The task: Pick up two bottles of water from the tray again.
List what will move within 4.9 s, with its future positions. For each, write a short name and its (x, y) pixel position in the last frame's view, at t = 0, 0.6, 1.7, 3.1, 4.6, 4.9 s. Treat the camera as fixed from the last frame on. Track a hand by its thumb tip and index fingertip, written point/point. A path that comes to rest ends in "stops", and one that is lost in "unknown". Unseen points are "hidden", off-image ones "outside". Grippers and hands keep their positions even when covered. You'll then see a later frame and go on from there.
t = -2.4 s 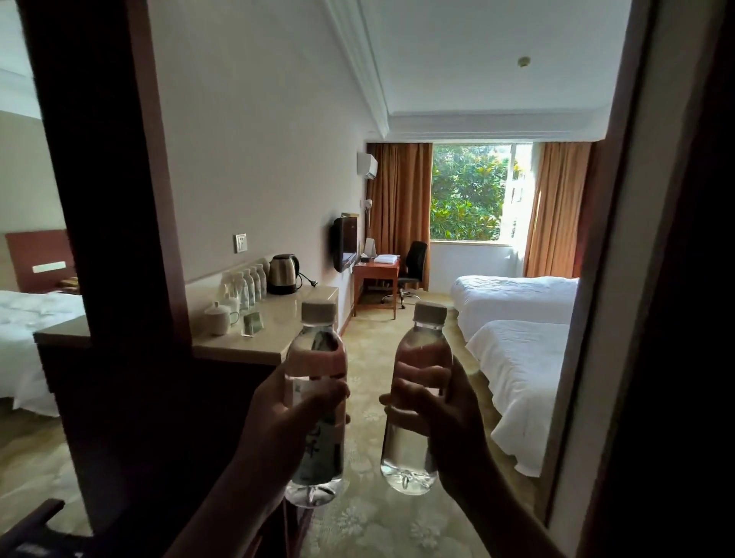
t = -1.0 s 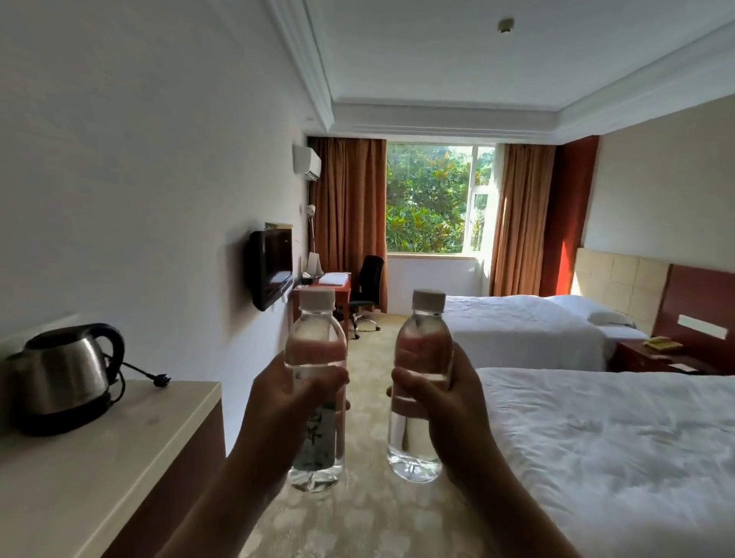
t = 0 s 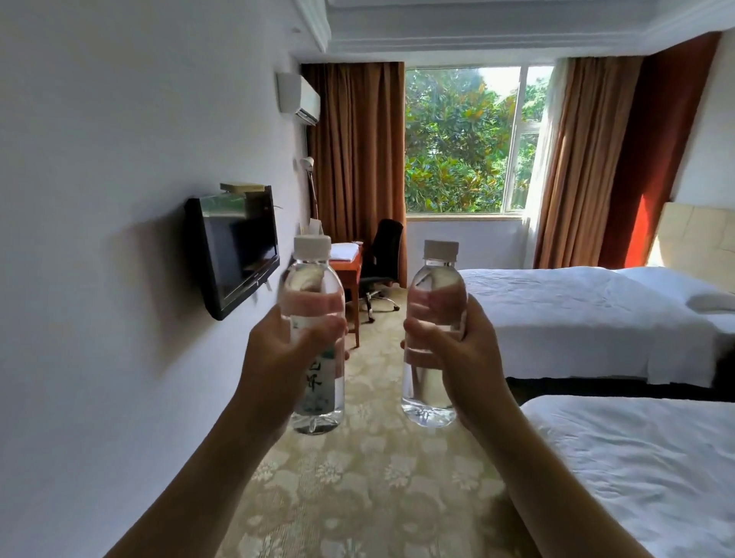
clear water bottle with white cap: (312, 339) (320, 247) (353, 202) (351, 198) (329, 248) (330, 256)
clear water bottle with white cap: (434, 337) (393, 236) (404, 195) (373, 189) (331, 243) (332, 252)
left hand: (336, 320)/(331, 302) (329, 233)/(329, 233) (360, 196)/(360, 197) (356, 191)/(354, 194) (334, 245)/(325, 247) (335, 254)/(327, 255)
right hand: (405, 321)/(420, 300) (386, 232)/(391, 226) (399, 193)/(403, 193) (371, 190)/(371, 188) (332, 247)/(327, 242) (333, 255)/(329, 251)

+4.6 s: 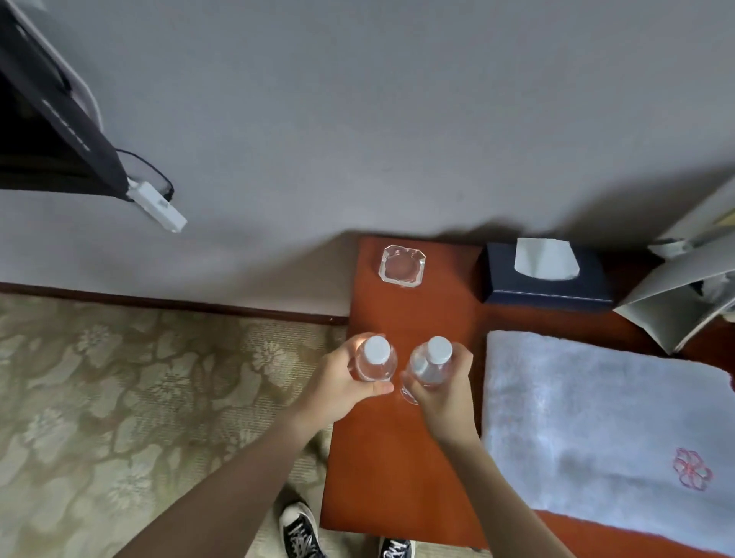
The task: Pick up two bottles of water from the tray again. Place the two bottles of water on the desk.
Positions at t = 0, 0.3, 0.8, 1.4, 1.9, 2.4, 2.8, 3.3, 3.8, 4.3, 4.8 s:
clear water bottle with white cap: (374, 361) (370, 374) (375, 374) (386, 281) (391, 285) (389, 282) (388, 286) (388, 286) hidden hidden hidden
clear water bottle with white cap: (427, 367) (425, 381) (423, 381) (424, 291) (425, 289) (422, 286) (417, 290) (417, 290) hidden hidden hidden
left hand: (394, 389)/(382, 340) (384, 401)/(378, 357) (383, 396)/(374, 363) (387, 306)/(379, 286) (389, 306)/(377, 291) (395, 311)/(376, 286) (343, 257)/(327, 243) unknown
right hand: (401, 378)/(440, 344) (399, 393)/(435, 364) (398, 396)/(421, 377) (400, 311)/(425, 308) (404, 309)/(424, 308) (403, 314)/(428, 297) (421, 272)/(450, 241) outside unknown

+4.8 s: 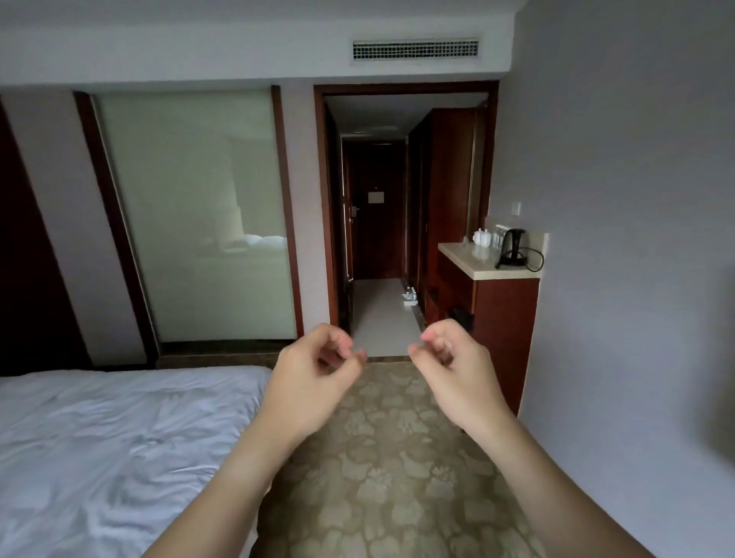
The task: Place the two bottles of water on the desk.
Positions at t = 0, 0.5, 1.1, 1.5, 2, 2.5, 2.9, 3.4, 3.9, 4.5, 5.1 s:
left hand: (361, 352)/(352, 356) (342, 263)/(340, 263) (365, 238)/(363, 238) (373, 222)/(371, 222) (370, 215)/(368, 214) (377, 213)/(376, 212) (380, 211)/(379, 210) (375, 206)/(375, 207) (380, 205)/(380, 205) (384, 205)/(384, 202) (387, 209)/(387, 207)
right hand: (409, 347)/(418, 345) (377, 266)/(382, 265) (384, 240)/(387, 239) (388, 224)/(391, 222) (384, 217)/(386, 216) (390, 215)/(392, 214) (390, 211)/(392, 210) (383, 209)/(385, 208) (387, 206)/(389, 206) stops

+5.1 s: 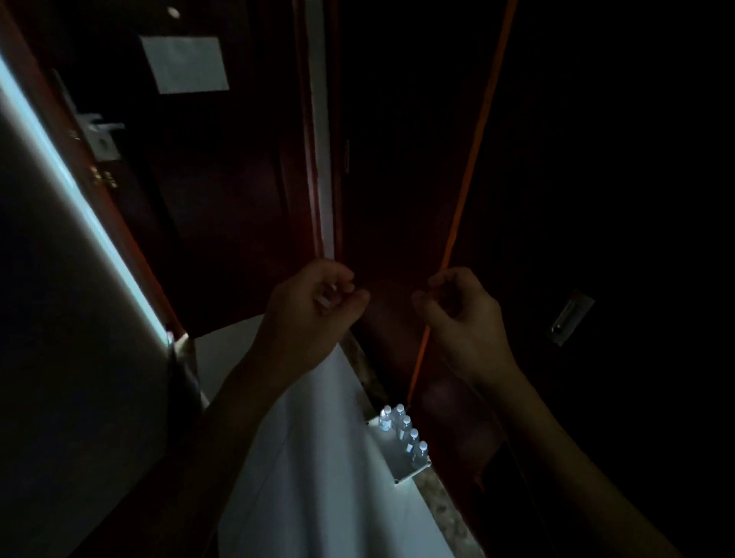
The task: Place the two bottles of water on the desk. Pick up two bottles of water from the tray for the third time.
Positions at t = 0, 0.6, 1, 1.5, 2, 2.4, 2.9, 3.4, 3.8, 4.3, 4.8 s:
clear water bottle with white cap: (385, 419) (385, 419) (385, 419) (385, 419) (385, 419) (386, 417) (392, 389) (408, 298) (424, 180) (420, 74) (566, 104)
clear water bottle with white cap: (420, 453) (420, 453) (420, 453) (420, 453) (420, 453) (423, 454) (426, 421) (456, 327) (483, 195) (504, 95) outside
left hand: (362, 293)/(356, 279) (394, 271)/(390, 264) (408, 305)/(405, 300) (394, 367)/(391, 363) (386, 425)/(388, 409) (389, 425)/(390, 415) (395, 400)/(397, 386) (411, 306)/(415, 294) (431, 185)/(440, 164) (430, 69)/(446, 54) (581, 94)/(669, 56)
right hand: (414, 292)/(427, 287) (429, 275)/(434, 269) (426, 314)/(435, 315) (413, 391)/(425, 384) (411, 447)/(431, 447) (411, 449)/(424, 451) (415, 419)/(430, 418) (445, 327)/(458, 321) (478, 191)/(492, 177) (488, 75)/(525, 62) (708, 170)/outside

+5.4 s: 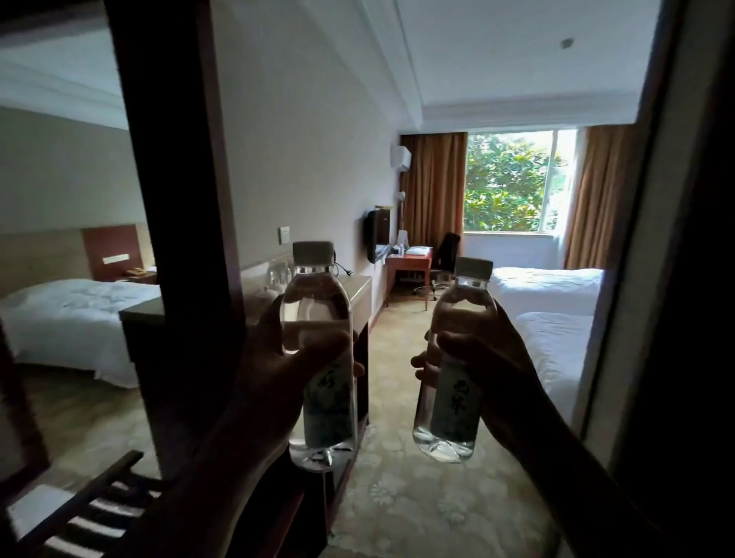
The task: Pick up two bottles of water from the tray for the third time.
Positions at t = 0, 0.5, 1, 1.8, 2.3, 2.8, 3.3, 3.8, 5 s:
clear water bottle with white cap: (318, 360) (371, 280) (390, 251) (431, 240) (431, 232) (445, 230) (444, 228) (448, 224) (475, 215)
clear water bottle with white cap: (457, 362) (446, 295) (447, 264) (468, 246) (462, 237) (472, 234) (468, 230) (470, 227) (488, 219)
left hand: (342, 343)/(328, 313) (385, 272)/(383, 263) (399, 245)/(398, 238) (437, 238)/(435, 234) (436, 230)/(435, 228) (449, 228)/(447, 227) (447, 227)/(446, 225) (451, 224)/(451, 223) (477, 215)/(480, 215)
right hand: (432, 344)/(438, 301) (433, 282)/(448, 270) (438, 253)/(450, 251) (463, 241)/(467, 238) (458, 233)/(462, 231) (469, 230)/(471, 229) (466, 228)/(468, 226) (469, 225)/(470, 224) (488, 218)/(491, 216)

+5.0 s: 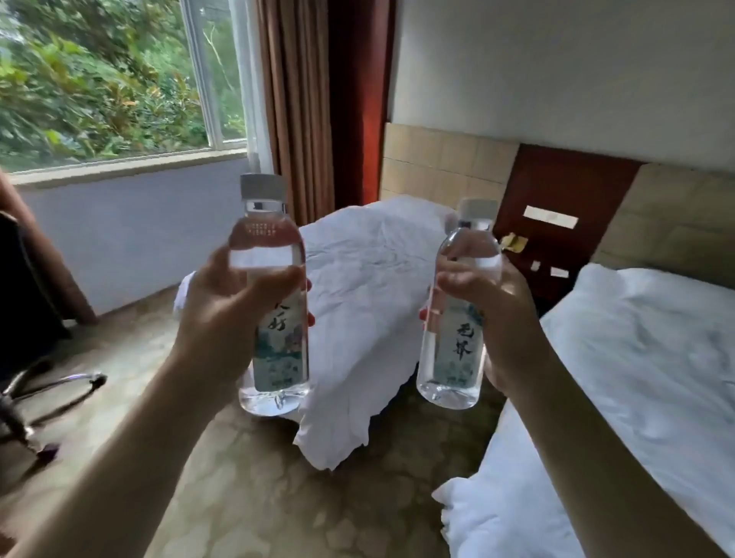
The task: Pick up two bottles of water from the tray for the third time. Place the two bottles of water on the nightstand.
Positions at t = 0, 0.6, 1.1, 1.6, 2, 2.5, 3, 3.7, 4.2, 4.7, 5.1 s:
clear water bottle with white cap: (271, 299) (410, 195) (443, 155) (501, 152) (532, 147) (555, 142) (572, 150) (565, 181) (549, 215) (540, 241) (537, 246)
clear water bottle with white cap: (461, 306) (504, 217) (509, 176) (552, 168) (576, 159) (583, 153) (597, 161) (584, 183) (566, 221) (556, 246) (554, 254)
left hand: (297, 280)/(289, 249) (426, 182)/(421, 172) (454, 149)/(455, 143) (511, 145)/(512, 144) (541, 140)/(540, 141) (562, 137)/(563, 134) (578, 150)/(578, 148) (568, 184)/(568, 178) (553, 218)/(552, 213) (542, 245)/(542, 239) (538, 250)/(539, 245)
right hand: (436, 284)/(442, 257) (496, 204)/(501, 192) (504, 165)/(512, 161) (549, 158)/(556, 157) (572, 151)/(577, 151) (578, 145)/(586, 148) (593, 155)/(597, 159) (578, 183)/(583, 180) (560, 221)/(566, 219) (550, 247)/(556, 243) (548, 256)/(553, 251)

